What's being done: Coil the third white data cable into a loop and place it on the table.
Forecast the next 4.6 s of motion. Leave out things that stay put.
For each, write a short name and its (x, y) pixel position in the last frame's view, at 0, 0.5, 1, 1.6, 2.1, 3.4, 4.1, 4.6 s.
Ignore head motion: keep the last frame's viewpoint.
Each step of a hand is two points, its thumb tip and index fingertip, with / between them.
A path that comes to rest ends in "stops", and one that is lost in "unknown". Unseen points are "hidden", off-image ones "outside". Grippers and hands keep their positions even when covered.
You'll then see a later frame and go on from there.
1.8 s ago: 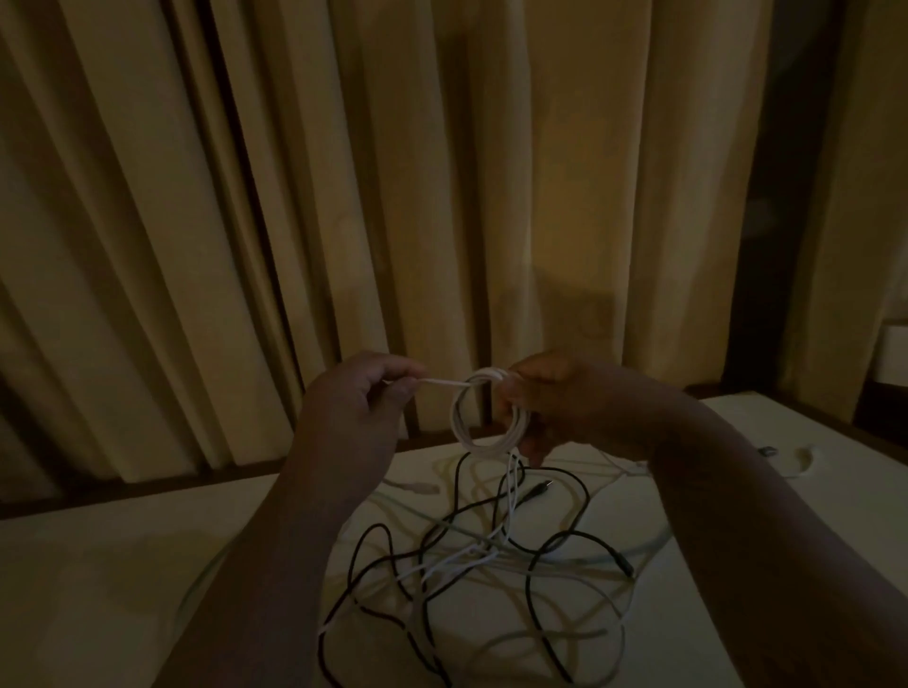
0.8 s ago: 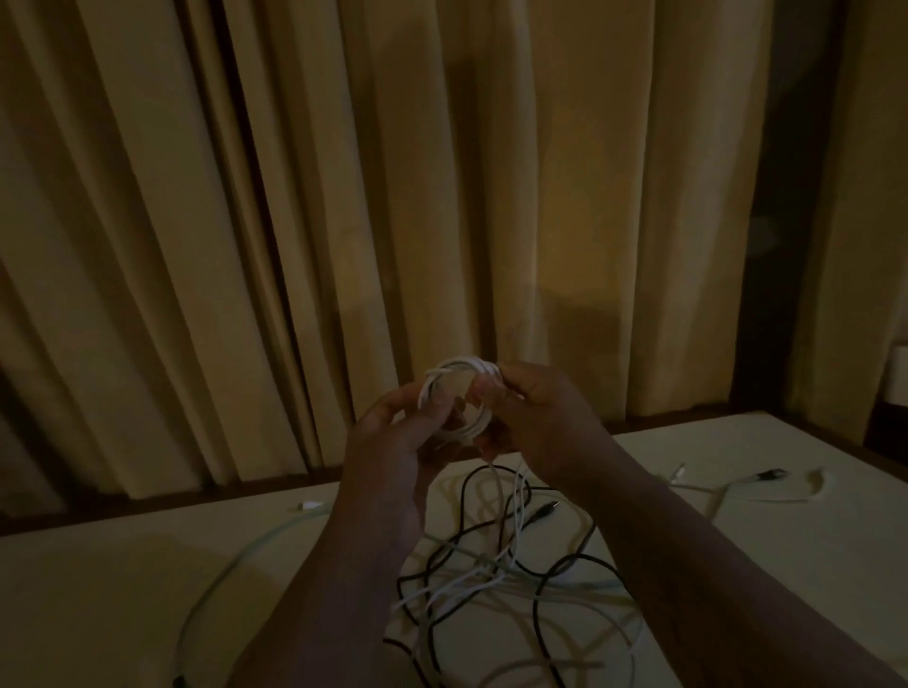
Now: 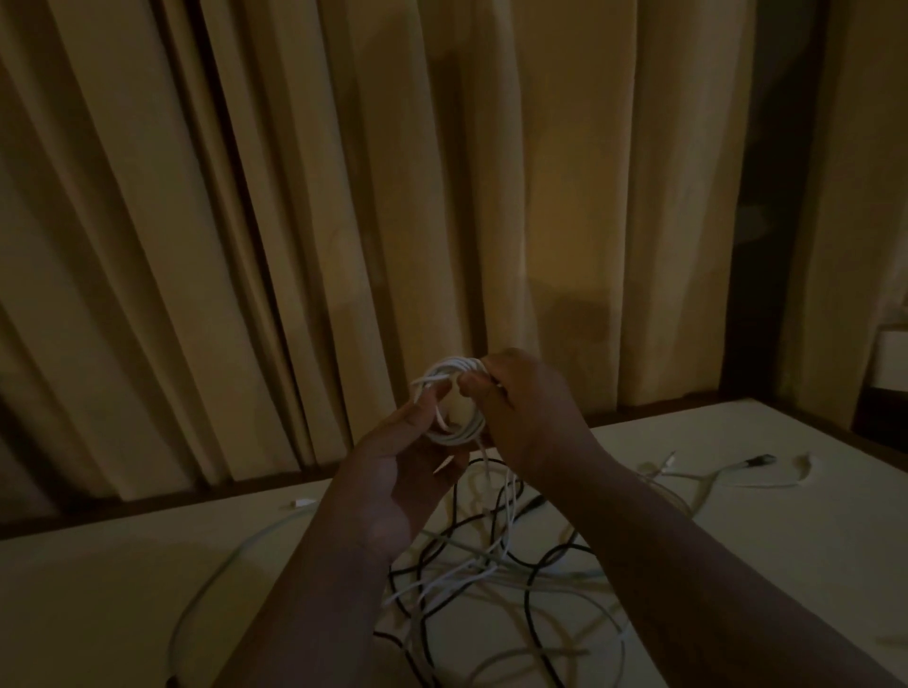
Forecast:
white data cable: (454, 400) (458, 398) (454, 406) (453, 370) (442, 386) (428, 370) (445, 356) (447, 371)
left hand: (436, 399)/(459, 391) (444, 405)/(425, 391) (395, 407)/(414, 411) (391, 379)/(403, 369) (365, 364)/(371, 357) (393, 366)/(417, 349) (436, 390)/(429, 347) (428, 390)/(435, 352)
right hand: (466, 368)/(464, 391) (470, 371)/(480, 401) (465, 392)/(476, 409) (475, 365)/(465, 383) (465, 398)/(467, 409) (446, 382)/(432, 384) (465, 364)/(454, 379) (466, 377)/(480, 414)

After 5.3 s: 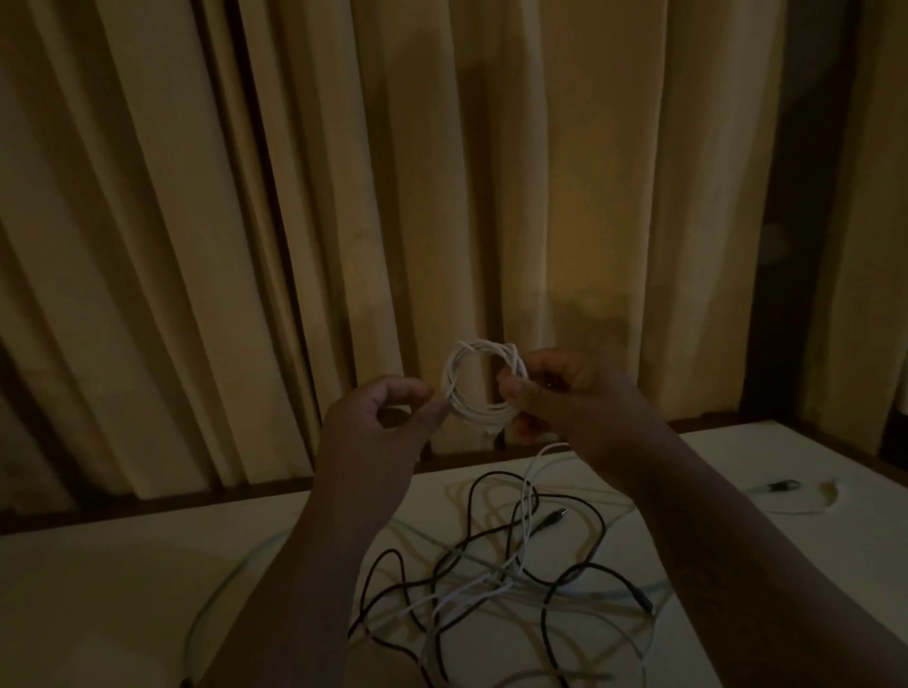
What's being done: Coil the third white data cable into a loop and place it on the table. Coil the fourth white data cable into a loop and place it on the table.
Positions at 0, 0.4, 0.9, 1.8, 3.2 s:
white data cable: (484, 383) (468, 383) (460, 394) (498, 407) (850, 596)
left hand: (443, 394)/(439, 388) (441, 388)/(438, 392) (433, 394)/(441, 387) (463, 412)/(467, 410) (799, 566)/(790, 560)
right hand: (505, 383)/(495, 388) (488, 395)/(479, 395) (482, 398)/(469, 402) (526, 401)/(519, 407) (903, 629)/(893, 605)

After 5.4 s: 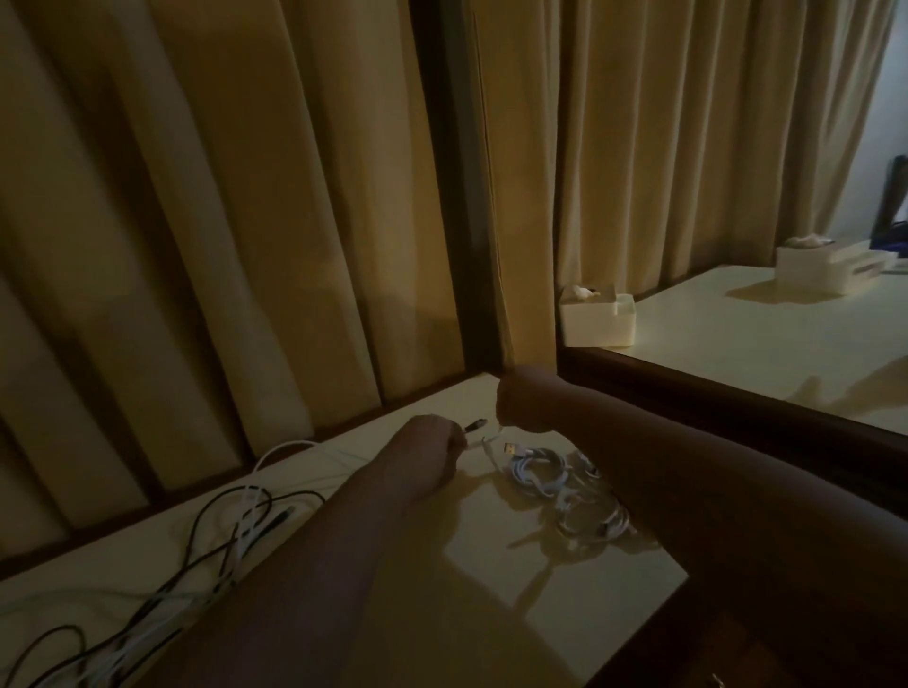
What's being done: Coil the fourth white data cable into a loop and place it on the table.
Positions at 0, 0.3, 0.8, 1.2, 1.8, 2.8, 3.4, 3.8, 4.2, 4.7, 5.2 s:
white data cable: (482, 441) (472, 430) (439, 384) (307, 383) outside (158, 461) (100, 497) (89, 493) (81, 498) (77, 440) (189, 463)
left hand: (455, 444)/(465, 442) (448, 441)/(458, 435) (416, 410)/(421, 406) (263, 366)/(277, 371) outside (150, 499)/(162, 527) (85, 484)/(109, 497) (48, 451)/(58, 448) (60, 441)/(68, 439) (81, 427)/(110, 468) (192, 489)/(200, 522)
right hand: (511, 423)/(512, 416) (504, 431)/(499, 425) (462, 376)/(466, 383) (352, 413)/(347, 423) (69, 457)/(41, 479) (184, 373)/(164, 388) (100, 449)/(130, 505) (101, 480)/(81, 515) (100, 448)/(114, 480) (106, 398)/(122, 396) (263, 336)/(250, 354)

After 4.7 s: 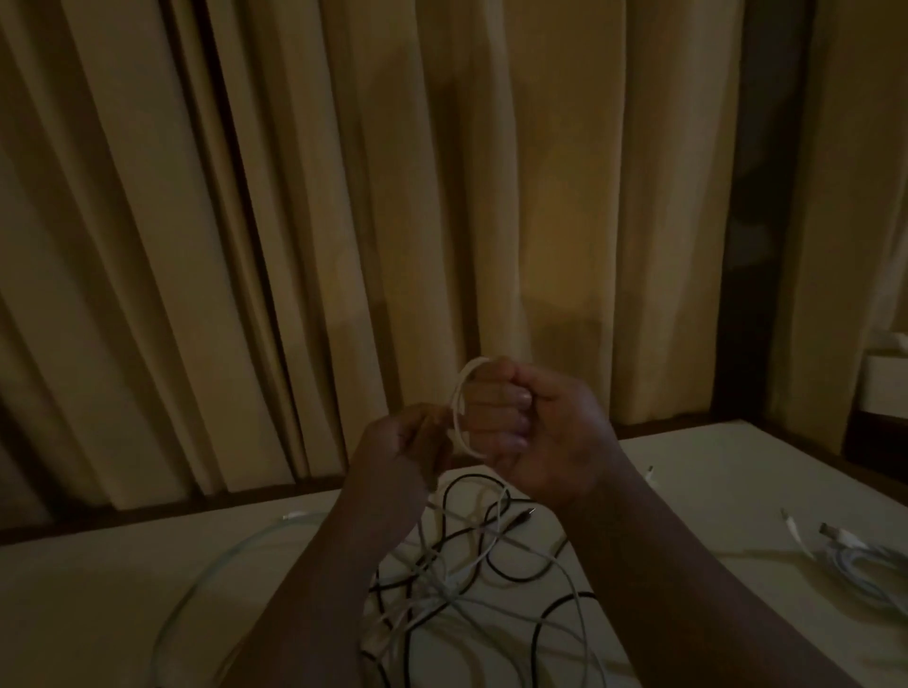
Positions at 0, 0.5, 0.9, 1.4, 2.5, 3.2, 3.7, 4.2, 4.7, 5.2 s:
white data cable: (463, 407) (520, 450) (468, 454) (470, 459) (477, 467) (485, 403) (548, 387) (480, 461) (486, 413) (489, 401)
left hand: (454, 396)/(468, 437) (509, 473)/(514, 508) (449, 445)/(453, 469) (463, 407)/(473, 430) (452, 454)/(462, 486) (452, 426)/(468, 454) (505, 474)/(514, 496) (460, 447)/(474, 461) (459, 421)/(474, 456) (481, 443)/(487, 460)
right hand: (480, 375)/(501, 377) (581, 340)/(579, 356) (477, 427)/(484, 452) (472, 415)/(492, 432) (500, 430)/(499, 440) (538, 328)/(529, 382) (584, 323)/(543, 352) (469, 415)/(482, 470) (529, 326)/(525, 397) (512, 339)/(527, 372)

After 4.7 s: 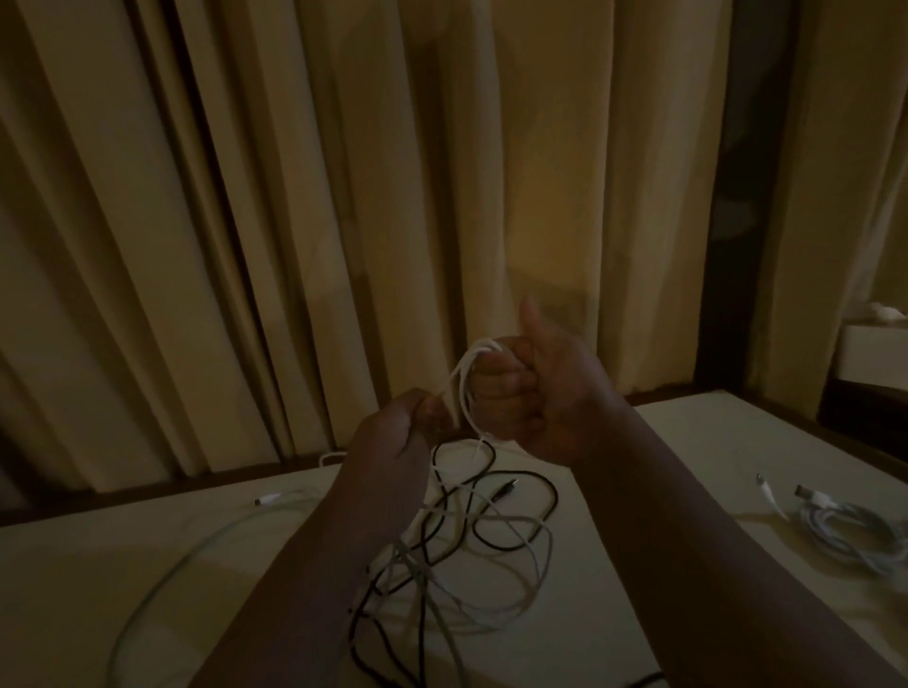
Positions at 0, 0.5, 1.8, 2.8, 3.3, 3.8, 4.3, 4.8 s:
white data cable: (470, 383) (472, 371) (434, 395) (435, 410) (456, 394) (440, 410) (424, 389) (429, 391)
left hand: (442, 391)/(458, 427) (465, 414)/(471, 431) (405, 379)/(414, 365) (455, 391)/(453, 375) (419, 389)/(415, 385) (387, 380)/(398, 374) (378, 366)/(422, 377) (399, 380)/(428, 375)
right hand: (513, 294)/(509, 365) (496, 307)/(510, 340) (447, 338)/(441, 383) (445, 350)/(442, 382) (462, 336)/(462, 382) (457, 366)/(460, 415) (446, 348)/(443, 393) (445, 351)/(445, 391)

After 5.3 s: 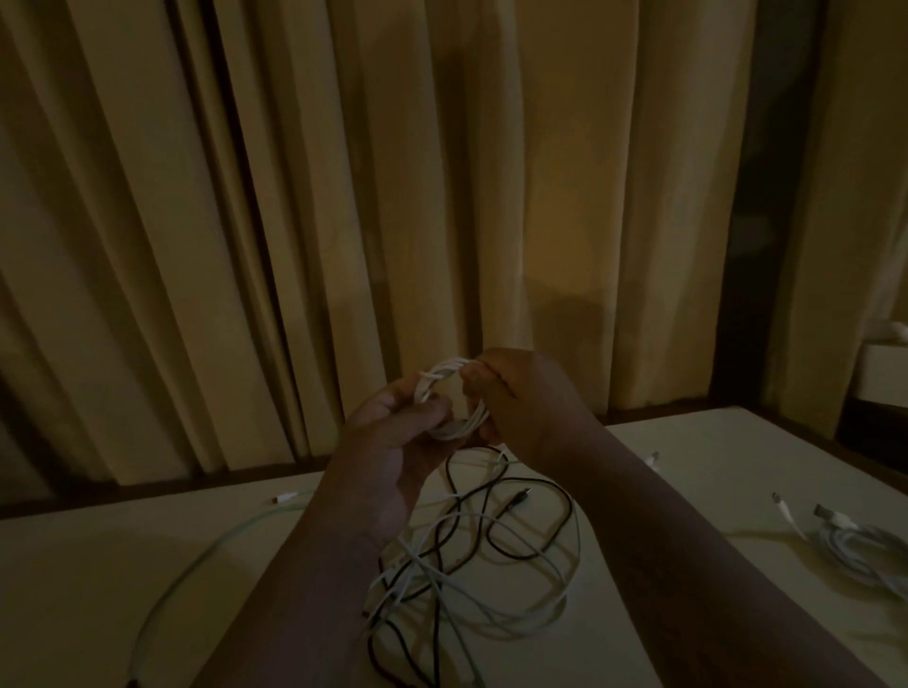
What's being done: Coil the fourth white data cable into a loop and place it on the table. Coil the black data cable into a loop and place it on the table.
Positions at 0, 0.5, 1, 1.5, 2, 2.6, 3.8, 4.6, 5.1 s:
white data cable: (453, 399) (456, 397) (450, 386) (441, 401) (455, 390) (454, 401) (789, 588) (825, 630) (825, 630)
black data cable: (445, 553) (445, 553) (445, 553) (445, 553) (445, 553) (445, 553) (445, 553) (595, 636) (486, 506)
left hand: (446, 401)/(455, 377) (428, 402)/(433, 387) (396, 382)/(402, 374) (389, 378)/(399, 373) (407, 382)/(411, 374) (415, 394)/(426, 401) (749, 588)/(731, 551) outside/(626, 652) (467, 548)/(482, 572)
right hand: (467, 360)/(466, 395) (475, 361)/(476, 393) (476, 359)/(466, 391) (474, 390)/(488, 410) (484, 379)/(483, 393) (481, 380)/(479, 392) (853, 625)/(807, 605) outside (571, 678)/outside

